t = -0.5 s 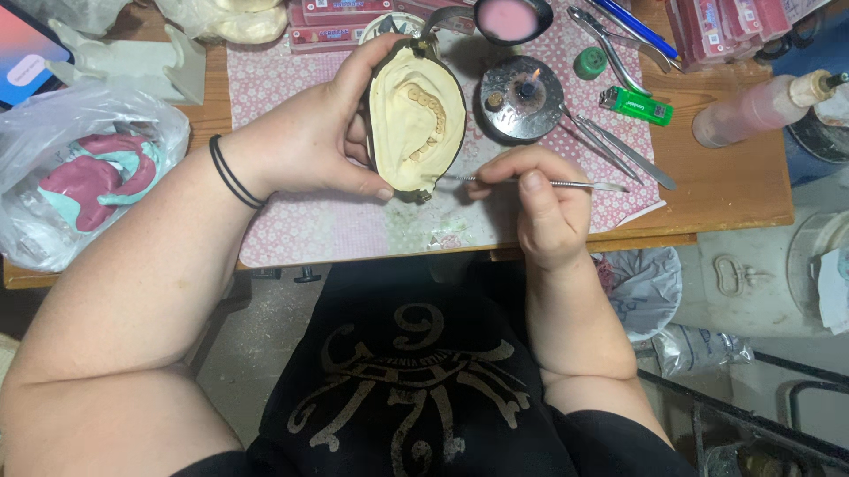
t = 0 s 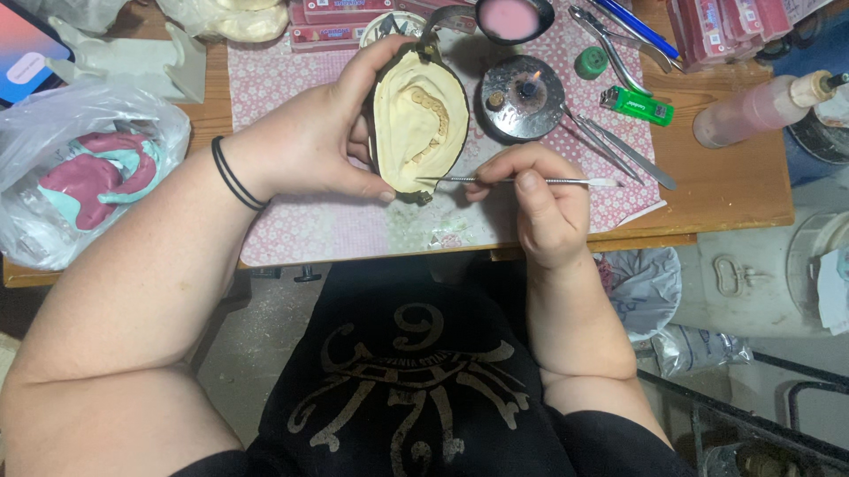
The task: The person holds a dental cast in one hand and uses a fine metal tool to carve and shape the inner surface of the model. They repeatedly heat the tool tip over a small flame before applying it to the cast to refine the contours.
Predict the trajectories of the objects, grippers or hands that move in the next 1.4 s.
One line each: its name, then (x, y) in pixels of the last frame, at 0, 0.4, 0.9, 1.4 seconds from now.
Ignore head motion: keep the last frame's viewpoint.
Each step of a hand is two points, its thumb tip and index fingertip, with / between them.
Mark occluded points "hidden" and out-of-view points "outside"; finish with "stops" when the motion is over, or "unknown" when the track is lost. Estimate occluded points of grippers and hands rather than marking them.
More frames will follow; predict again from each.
thin metal carving tool: (519, 180) (524, 186) stops
right hand: (520, 174)/(487, 173) (523, 179)/(494, 182) (530, 176)/(503, 178) (536, 178)/(508, 179)

